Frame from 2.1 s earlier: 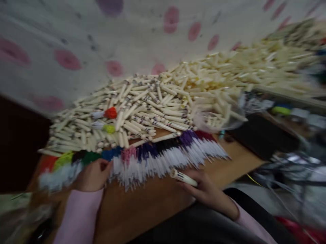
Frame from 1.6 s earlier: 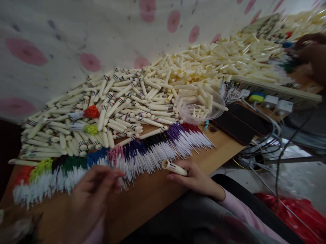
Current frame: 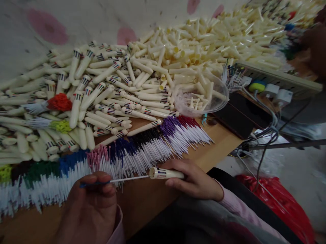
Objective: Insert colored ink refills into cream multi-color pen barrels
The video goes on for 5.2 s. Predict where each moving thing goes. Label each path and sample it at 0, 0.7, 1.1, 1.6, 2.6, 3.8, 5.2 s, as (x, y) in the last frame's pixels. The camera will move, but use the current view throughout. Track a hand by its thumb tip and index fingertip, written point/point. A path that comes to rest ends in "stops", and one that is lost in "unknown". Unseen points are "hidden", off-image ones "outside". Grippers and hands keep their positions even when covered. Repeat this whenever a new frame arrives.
blue ink refill: (115, 181) (133, 179) (145, 180) (144, 173) hidden hidden hidden
left hand: (79, 186)/(81, 184) (115, 176)/(120, 175) (141, 178)/(142, 177) (148, 177)/(139, 170) (149, 178)/(133, 162) (147, 179)/(138, 164) (89, 187)/(99, 179)
right hand: (165, 185)/(158, 174) (166, 186)/(151, 176) (165, 188)/(152, 174) (164, 189)/(150, 176) (162, 186)/(148, 175) (162, 183)/(152, 171) (165, 180)/(155, 170)

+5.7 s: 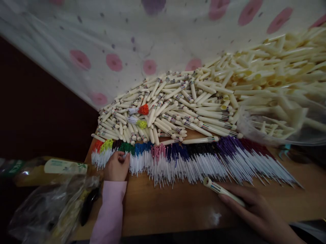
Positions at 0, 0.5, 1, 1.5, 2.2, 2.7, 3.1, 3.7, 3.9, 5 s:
cream multi-color pen barrel: (224, 192) (225, 192) (225, 190) (235, 196) (231, 197) (229, 191) (226, 193) (225, 195) (226, 197) (227, 202)
green ink refill: hidden hidden (129, 158) (210, 188) (214, 188) (196, 179) (183, 173) (173, 183) (187, 185) (185, 197)
left hand: (128, 154)/(125, 155) (125, 153)/(122, 159) (132, 157)/(130, 157) (204, 177)/(201, 178) (204, 177)/(206, 181) (187, 174)/(178, 170) (171, 167)/(163, 165) (168, 164)/(166, 172) (196, 181)/(192, 183) (200, 194)/(201, 194)
right hand: (219, 194)/(209, 182) (222, 196)/(211, 185) (225, 194)/(215, 186) (224, 204)/(226, 208) (222, 203)/(231, 210) (225, 198)/(221, 188) (225, 200)/(225, 194) (226, 206)/(225, 197) (228, 205)/(223, 197) (232, 210)/(226, 205)

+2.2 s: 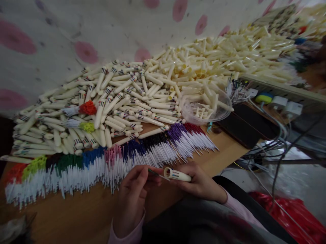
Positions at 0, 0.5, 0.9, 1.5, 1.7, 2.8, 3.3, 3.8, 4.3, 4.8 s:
cream multi-color pen barrel: (177, 176) (175, 171) (172, 174) (172, 176) (172, 178) (173, 182) (172, 183) (173, 184) (171, 180) (172, 184)
green ink refill: (159, 176) (143, 173) (133, 170) (120, 186) (137, 181) (137, 194) (136, 189) (137, 194) (131, 190) (133, 189)
left hand: (149, 168)/(154, 170) (129, 173)/(127, 170) (113, 170)/(111, 169) (110, 168)/(112, 176) (145, 174)/(144, 177) (152, 184)/(153, 184) (156, 185)/(158, 184) (156, 185)/(163, 186) (152, 183)/(153, 181) (154, 187)/(159, 186)
right hand: (170, 184)/(178, 186) (172, 179)/(170, 171) (171, 181)/(172, 175) (172, 186)/(172, 177) (173, 184)/(171, 178) (175, 188)/(173, 185) (173, 191)/(172, 186) (173, 191)/(171, 187) (171, 190)/(170, 183) (172, 194)/(170, 187)

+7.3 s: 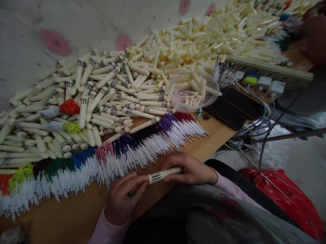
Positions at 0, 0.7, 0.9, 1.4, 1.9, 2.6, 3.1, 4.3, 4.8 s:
cream multi-color pen barrel: (165, 174) (164, 172) (164, 171) (170, 162) (171, 170) (170, 168) (170, 167) (167, 167) (165, 170)
green ink refill: (130, 195) (125, 190) (126, 189) (134, 189) (153, 167) (150, 174) (153, 175) (127, 177) (135, 178)
left hand: (144, 179)/(149, 179) (149, 179)/(148, 178) (149, 177)/(149, 177) (121, 167)/(127, 178) (143, 159)/(147, 160) (140, 169)/(141, 167) (138, 177)/(134, 169) (102, 185)/(92, 179) (114, 183)/(109, 177)
right hand: (165, 182)/(163, 177) (164, 181)/(162, 175) (163, 181)/(162, 175) (167, 179)/(166, 168) (166, 179)/(173, 181) (167, 175)/(165, 175) (166, 174)/(169, 176) (165, 177)/(159, 168) (163, 181)/(159, 170)

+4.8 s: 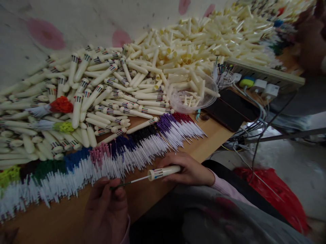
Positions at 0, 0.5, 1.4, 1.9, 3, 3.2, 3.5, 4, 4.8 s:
green ink refill: (132, 182) (135, 184) (139, 180) (144, 176) hidden hidden hidden hidden hidden
left hand: (110, 187)/(104, 181) (116, 187)/(108, 182) (132, 180)/(124, 177) (145, 175)/(134, 172) (143, 176)/(143, 178) (146, 178)/(150, 180) (147, 177)/(152, 180) (142, 181)/(147, 182) (145, 180)/(151, 182)
right hand: (162, 184)/(157, 172) (162, 183)/(154, 173) (161, 180)/(151, 168) (161, 179)/(151, 170) (162, 182)/(152, 171) stops

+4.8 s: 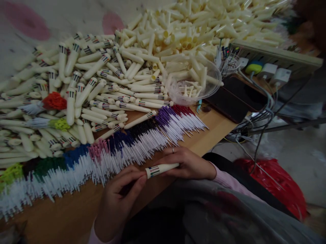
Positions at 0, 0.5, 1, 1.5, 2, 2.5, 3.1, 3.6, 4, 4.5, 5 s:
cream multi-color pen barrel: (162, 169) (162, 167) (164, 165) (164, 164) (165, 164) (166, 161) (167, 160) (166, 161) (168, 154) (171, 153) (173, 152)
dark brown ink refill: hidden hidden hidden hidden hidden hidden hidden hidden (7, 190) (148, 162) (152, 163)
right hand: (161, 176)/(149, 169) (159, 176)/(153, 169) (158, 175)/(156, 169) (160, 175)/(155, 168) (160, 175)/(157, 169) (160, 169)/(155, 163) (162, 168)/(155, 162) (161, 169)/(156, 164) (163, 163)/(159, 155) (161, 176)/(168, 166) (162, 167)/(171, 164)

